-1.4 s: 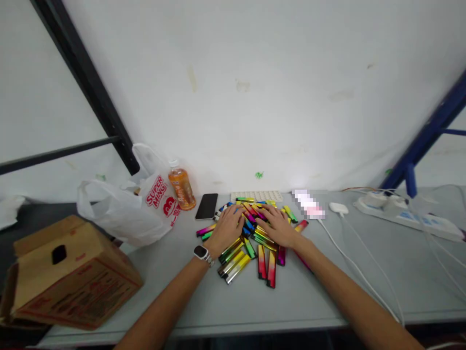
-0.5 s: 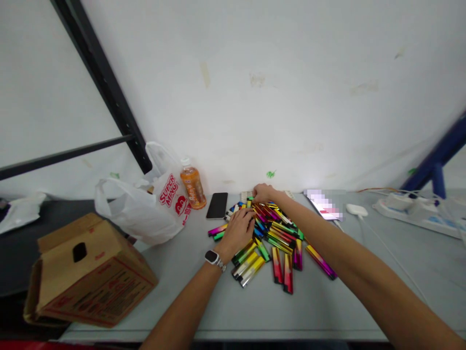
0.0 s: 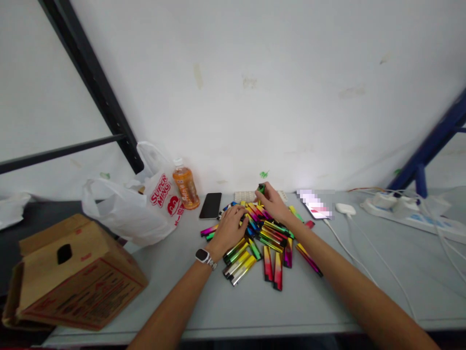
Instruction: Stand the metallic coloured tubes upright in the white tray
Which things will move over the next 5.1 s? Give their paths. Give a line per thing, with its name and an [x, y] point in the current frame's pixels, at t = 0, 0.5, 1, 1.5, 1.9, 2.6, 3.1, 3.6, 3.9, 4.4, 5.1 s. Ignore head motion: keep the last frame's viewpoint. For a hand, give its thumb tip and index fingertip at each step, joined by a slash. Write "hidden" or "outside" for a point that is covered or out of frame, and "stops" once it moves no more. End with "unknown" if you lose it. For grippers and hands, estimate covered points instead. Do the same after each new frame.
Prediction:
green and yellow metallic tube: [261, 191] [272, 205] hidden hidden hidden [270, 200] [259, 184] stops
left hand: [247, 217]/[250, 214] [254, 214]/[254, 217] [255, 217]/[256, 219] [254, 218]/[255, 218] [255, 218]/[255, 218] [255, 220]/[259, 217] [255, 220]/[258, 216] [255, 220]/[258, 216] [256, 220]/[258, 217] [255, 220]/[259, 216] [252, 214]/[255, 206]
right hand: [255, 191]/[257, 193] [267, 199]/[272, 214] [270, 206]/[274, 217] [271, 202]/[273, 217] [271, 205]/[273, 217] [263, 201]/[267, 201] [257, 183]/[257, 182] [257, 182]/[256, 182] [257, 188]/[255, 180] [261, 210]/[266, 208] [258, 196]/[263, 200]

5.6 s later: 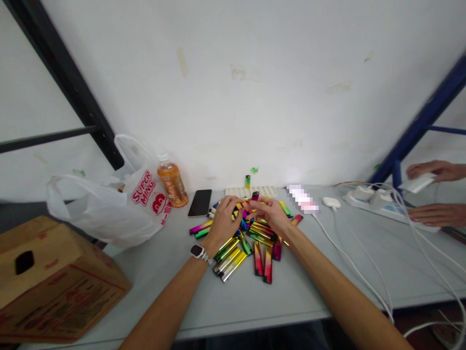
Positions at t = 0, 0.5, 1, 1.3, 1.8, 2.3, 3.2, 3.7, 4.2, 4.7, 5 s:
magenta and gold metallic tube: [254, 198] [260, 202] [263, 205] [262, 203] [259, 202] [255, 200] [247, 183] stops
dark gold metallic tube: hidden hidden hidden hidden hidden hidden hidden hidden hidden [253, 189] [257, 199]
left hand: [241, 209]/[245, 203] [243, 209]/[246, 208] [245, 210]/[247, 211] [244, 211]/[247, 211] [245, 211]/[247, 212] [245, 218]/[251, 213] [244, 220]/[251, 215] [239, 214]/[248, 211] [239, 214]/[247, 212] [242, 212]/[247, 212] [243, 213]/[246, 213]
right hand: [251, 202]/[250, 206] [252, 202]/[253, 207] [257, 198]/[261, 215] [257, 199]/[262, 216] [256, 200]/[261, 215] [252, 200]/[254, 201] [249, 182]/[246, 181] [248, 183]/[246, 178] [252, 203]/[253, 198] [250, 187]/[254, 189] [255, 193]/[256, 207]

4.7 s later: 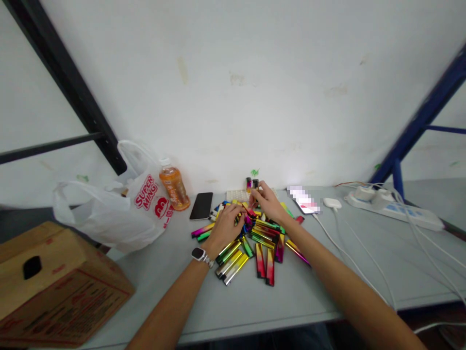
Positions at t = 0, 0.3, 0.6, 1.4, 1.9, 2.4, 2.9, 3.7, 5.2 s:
dark gold metallic tube: [254, 192] [258, 202] [260, 209] [260, 210] [253, 201] [251, 187] stops
red and gold metallic tube: hidden hidden hidden hidden hidden hidden hidden [253, 204] [265, 209]
right hand: [251, 190]/[255, 191] [256, 195]/[258, 210] [257, 199]/[264, 215] [257, 201]/[262, 218] [252, 200]/[252, 199] [251, 186]/[250, 183] [250, 185]/[249, 184] [252, 208]/[259, 210] [267, 194]/[261, 213]

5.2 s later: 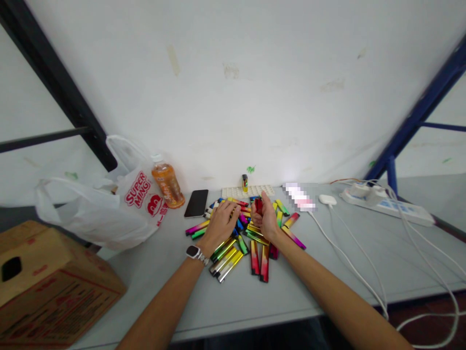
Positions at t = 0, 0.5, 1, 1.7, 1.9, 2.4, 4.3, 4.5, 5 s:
red and gold metallic tube: [258, 206] [255, 202] [250, 190] [243, 187] stops
left hand: [240, 208]/[242, 211] [239, 212]/[244, 212] [239, 218]/[245, 217] [234, 213]/[239, 213] [235, 214]/[240, 215] [239, 214]/[244, 215] [238, 208]/[240, 209] [238, 208]/[241, 210] [237, 214]/[244, 212]
right hand: [261, 191]/[256, 210] [259, 191]/[249, 198] [250, 186]/[251, 181] [244, 184]/[243, 183] [245, 185]/[244, 182] [257, 207]/[264, 206] [263, 189]/[256, 210] [259, 191]/[256, 211] [252, 193]/[246, 199]

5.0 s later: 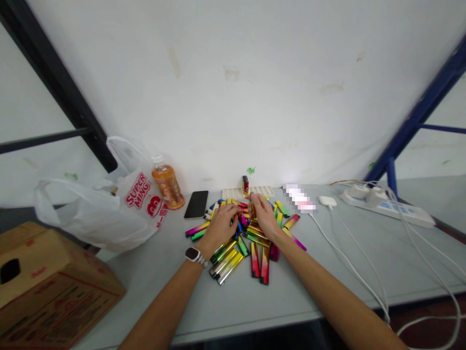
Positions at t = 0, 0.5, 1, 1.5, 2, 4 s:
orange-gold metallic tube: [253, 205] [249, 189] [245, 190] stops
magenta and gold metallic tube: hidden hidden hidden hidden [245, 199] [261, 206]
left hand: [237, 216]/[244, 213] [239, 217]/[246, 216] [238, 217]/[242, 213] [227, 213]/[234, 211] [228, 211]/[234, 210] [240, 214]/[240, 215]
right hand: [253, 194]/[247, 200] [248, 187]/[249, 182] [245, 188]/[243, 186] [239, 210]/[247, 208] [242, 204]/[249, 208] [263, 191]/[255, 208]

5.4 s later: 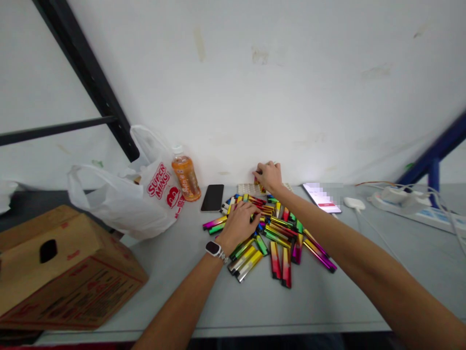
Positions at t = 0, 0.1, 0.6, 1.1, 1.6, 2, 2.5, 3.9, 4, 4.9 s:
red and gold metallic tube: hidden hidden hidden [257, 200] [264, 197] [275, 199] [285, 204] [267, 189] [261, 181] [257, 181]
left hand: [260, 214]/[261, 215] [260, 214]/[261, 215] [259, 213]/[260, 216] [250, 207]/[251, 209] [251, 206]/[251, 209] [254, 207]/[254, 210] [258, 208]/[257, 211] [257, 210]/[257, 213] stops
right hand: [255, 172]/[257, 174] [255, 172]/[257, 174] [256, 170]/[259, 173] [257, 200]/[263, 198] [263, 200]/[269, 200] [277, 187]/[273, 191] [287, 190]/[282, 209] [263, 185]/[261, 182] [260, 180]/[257, 177] [257, 175]/[257, 175]

